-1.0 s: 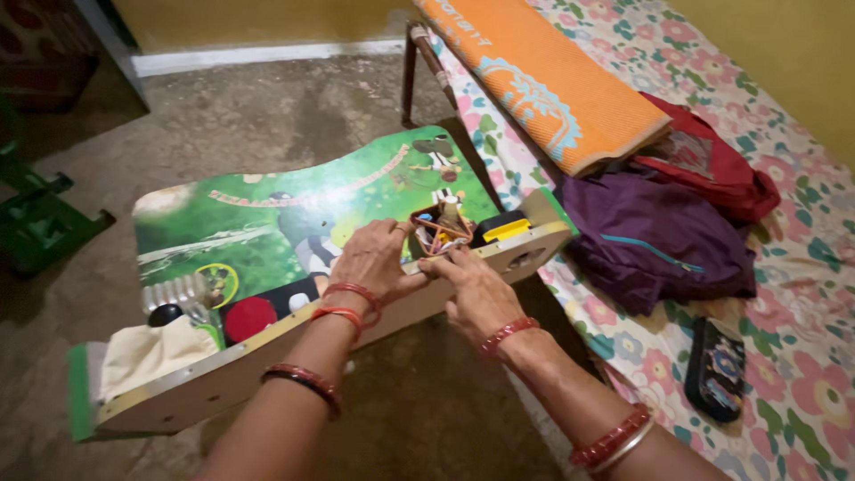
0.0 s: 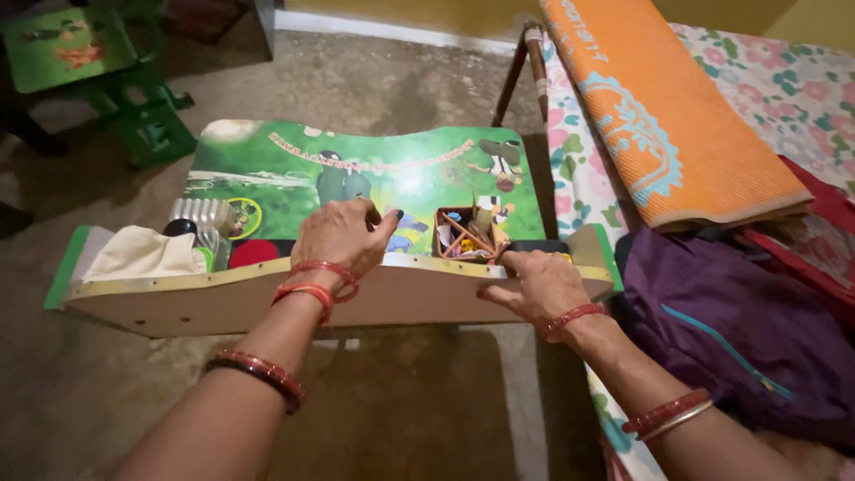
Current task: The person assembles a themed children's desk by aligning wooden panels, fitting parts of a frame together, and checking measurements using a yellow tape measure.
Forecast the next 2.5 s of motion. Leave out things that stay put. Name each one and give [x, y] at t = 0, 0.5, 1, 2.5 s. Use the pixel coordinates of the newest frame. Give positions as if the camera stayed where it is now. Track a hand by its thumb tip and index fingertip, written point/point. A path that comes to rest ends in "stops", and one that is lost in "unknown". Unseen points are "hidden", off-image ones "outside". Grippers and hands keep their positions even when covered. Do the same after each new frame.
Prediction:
green cartoon-themed children's desk: [350, 220] [365, 230] [370, 232] [372, 236]
left hand: [401, 214]/[379, 227] [432, 298]/[403, 267] [432, 298]/[393, 281] [323, 292]/[300, 276]
right hand: [485, 294]/[507, 270] [493, 317]/[500, 276] [493, 321]/[509, 285] [341, 297]/[381, 270]

